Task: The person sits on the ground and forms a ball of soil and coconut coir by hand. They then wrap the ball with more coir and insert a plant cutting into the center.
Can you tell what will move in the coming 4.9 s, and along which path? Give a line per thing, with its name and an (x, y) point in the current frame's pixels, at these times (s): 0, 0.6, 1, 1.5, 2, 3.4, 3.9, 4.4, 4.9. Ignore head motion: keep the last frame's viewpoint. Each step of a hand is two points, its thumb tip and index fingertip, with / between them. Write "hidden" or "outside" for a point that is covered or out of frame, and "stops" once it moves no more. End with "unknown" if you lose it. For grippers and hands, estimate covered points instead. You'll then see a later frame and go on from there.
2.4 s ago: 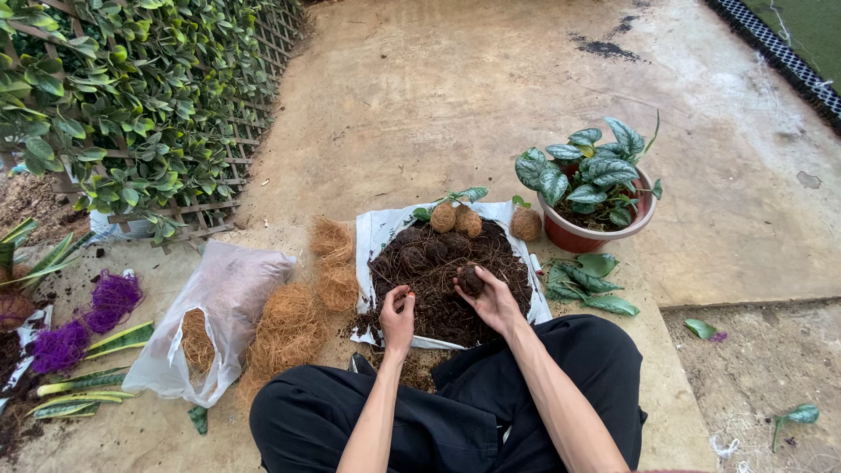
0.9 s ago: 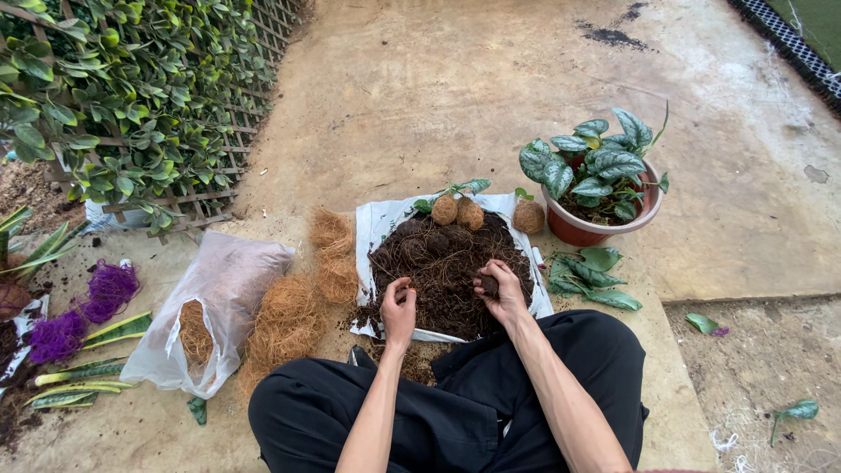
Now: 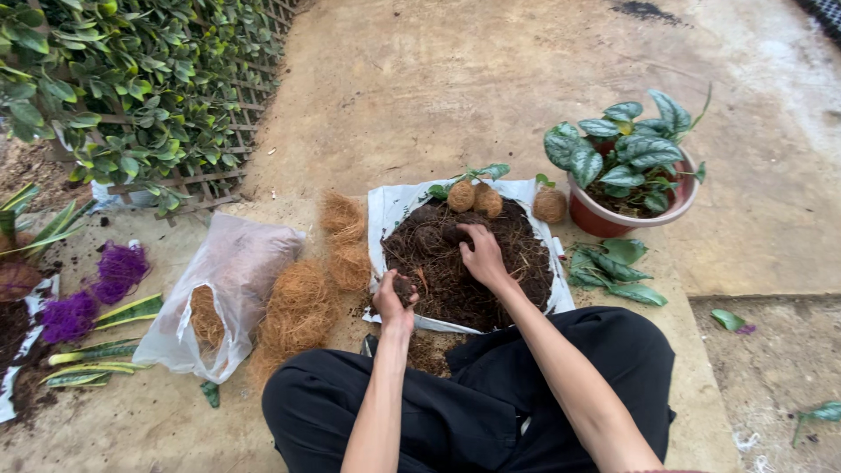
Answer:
dark soil ball: (457, 234) (498, 231) (505, 262) (503, 262) (502, 255) (506, 250) (502, 258) (504, 259) (511, 264)
right hand: (462, 244)/(460, 227) (484, 227)/(495, 216) (501, 245)/(501, 241) (504, 247)/(505, 242) (489, 252)/(494, 244) (494, 247)/(504, 230) (504, 245)/(501, 231) (503, 248)/(501, 233) (508, 239)/(511, 247)

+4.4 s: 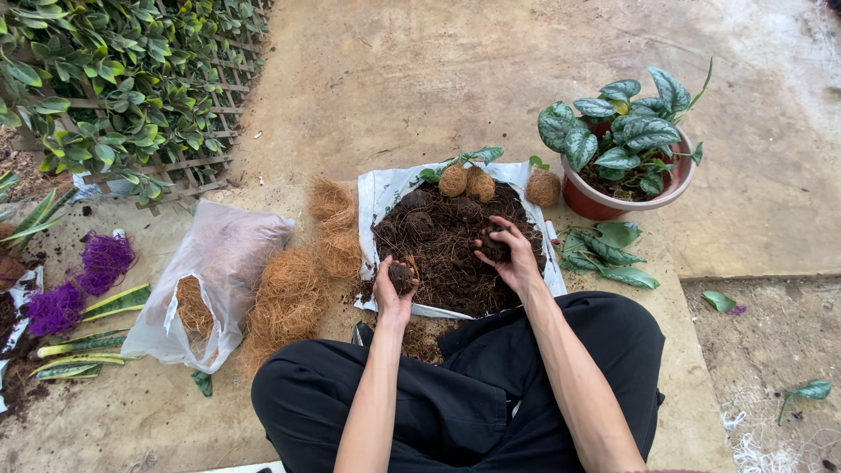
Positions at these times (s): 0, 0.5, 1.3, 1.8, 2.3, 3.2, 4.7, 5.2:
dark soil ball: (401, 276) (402, 276) (403, 274) (407, 275) (422, 271) (427, 268) (454, 267) (447, 263)
dark soil ball: (495, 246) (502, 251) (501, 242) (490, 251) (475, 259) hidden hidden hidden
left hand: (387, 259)/(396, 262) (391, 258)/(398, 261) (390, 259)/(398, 260) (394, 257)/(402, 261) (410, 254)/(421, 257) (437, 268)/(425, 260) (480, 283)/(444, 248) (462, 268)/(442, 249)
right hand: (494, 234)/(492, 218) (499, 224)/(503, 233) (488, 236)/(495, 224) (492, 227)/(488, 235) (474, 237)/(469, 238) (423, 292)/(447, 243) (473, 238)/(446, 242) (459, 245)/(444, 238)

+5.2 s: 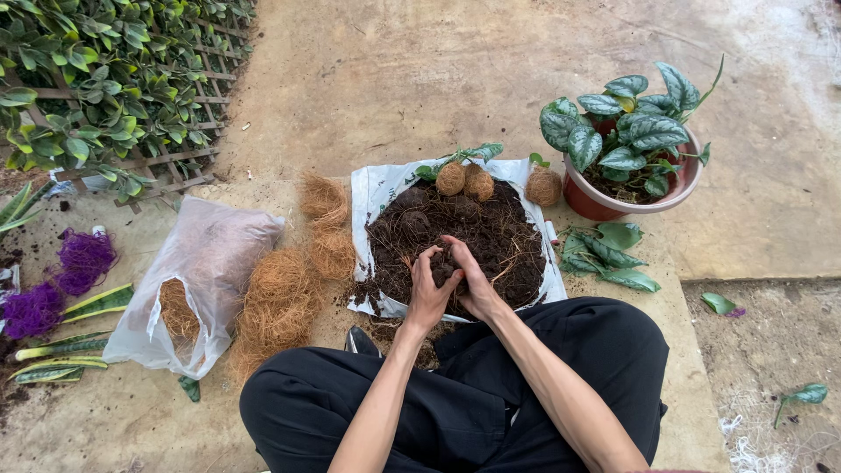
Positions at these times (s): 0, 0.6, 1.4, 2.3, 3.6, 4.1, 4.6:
dark soil ball: (444, 267) (449, 268) (440, 260) (445, 271) (434, 266) (427, 258) (439, 269)
left hand: (460, 274)/(439, 252) (466, 281)/(442, 252) (455, 259)/(438, 247) (432, 257)/(436, 270) (421, 251)/(428, 246) (404, 248)/(413, 243) (433, 256)/(439, 253)
right hand: (458, 249)/(442, 241) (442, 274)/(434, 244) (458, 239)/(442, 247) (458, 251)/(441, 262) (447, 242)/(454, 232) (447, 245)/(446, 232) (453, 249)/(438, 243)

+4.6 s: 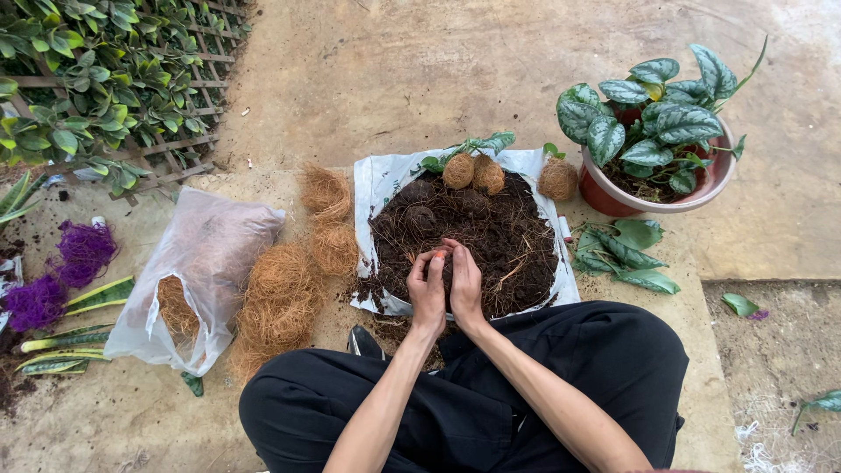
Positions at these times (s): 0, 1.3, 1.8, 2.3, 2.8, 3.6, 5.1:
dark soil ball: (445, 271) (452, 255) (449, 239) (445, 237) (450, 245) (447, 238) (430, 246)
left hand: (439, 258)/(446, 253) (445, 253)/(443, 236) (457, 242)/(445, 221) (451, 237)/(442, 221) (438, 230)/(449, 217) (429, 226)/(430, 208) (424, 229)/(433, 220)
right hand: (460, 251)/(445, 242) (475, 226)/(466, 222) (464, 212)/(453, 208) (462, 216)/(445, 215) (456, 221)/(441, 226) (455, 222)/(448, 212) (417, 252)/(434, 211)

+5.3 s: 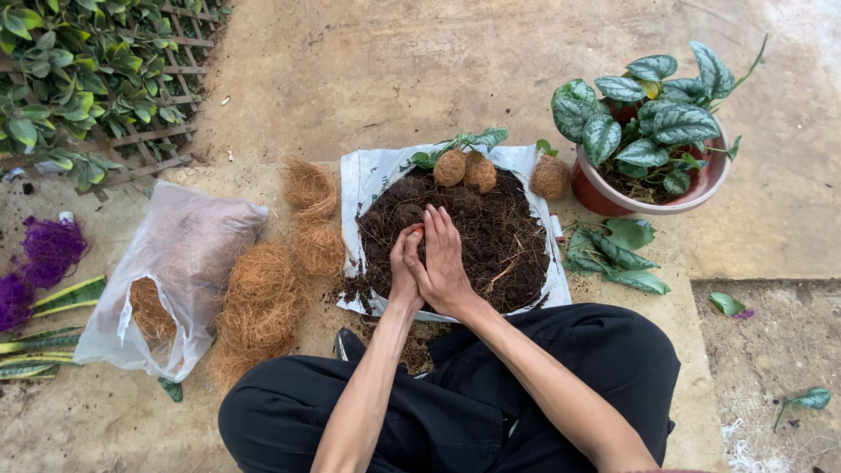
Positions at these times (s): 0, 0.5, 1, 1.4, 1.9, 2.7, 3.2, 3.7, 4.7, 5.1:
dark soil ball: (422, 248) (442, 243) (432, 250) (458, 237) (463, 252) (439, 259) (430, 257) (409, 258) (410, 254) (400, 255)
left hand: (414, 231)/(426, 226) (442, 238)/(446, 226) (428, 240)/(433, 238) (446, 248)/(447, 220) (485, 277)/(446, 227) (425, 245)/(442, 245) (410, 240)/(434, 249) (391, 242)/(412, 246) (392, 240)/(412, 240) (381, 242)/(401, 239)
right hand: (408, 257)/(430, 213) (459, 215)/(439, 208) (446, 226)/(436, 215) (474, 213)/(455, 215) (465, 221)/(457, 230) (452, 225)/(456, 219) (447, 229)/(441, 218) (410, 262)/(406, 245) (424, 261)/(421, 244) (406, 277)/(405, 255)

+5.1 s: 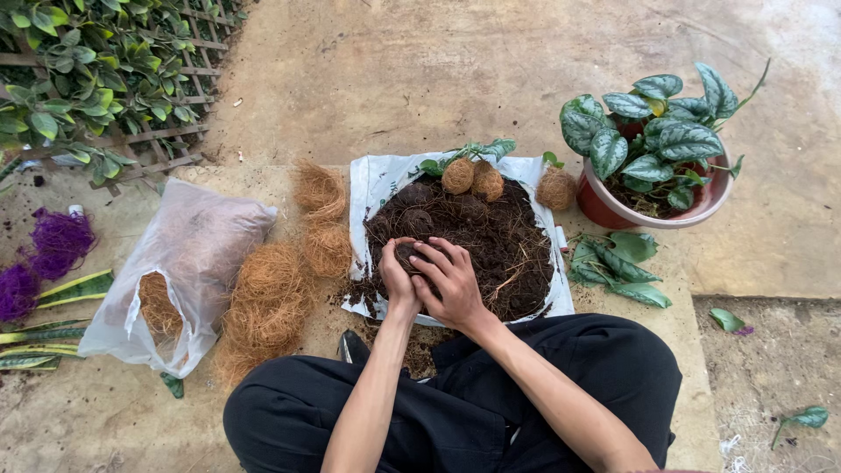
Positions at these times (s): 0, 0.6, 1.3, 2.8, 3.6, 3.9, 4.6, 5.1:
left hand: (389, 245)/(410, 242) (389, 243)/(410, 241) (392, 244)/(411, 243) (393, 241)/(412, 241) (406, 237)/(415, 238) stops

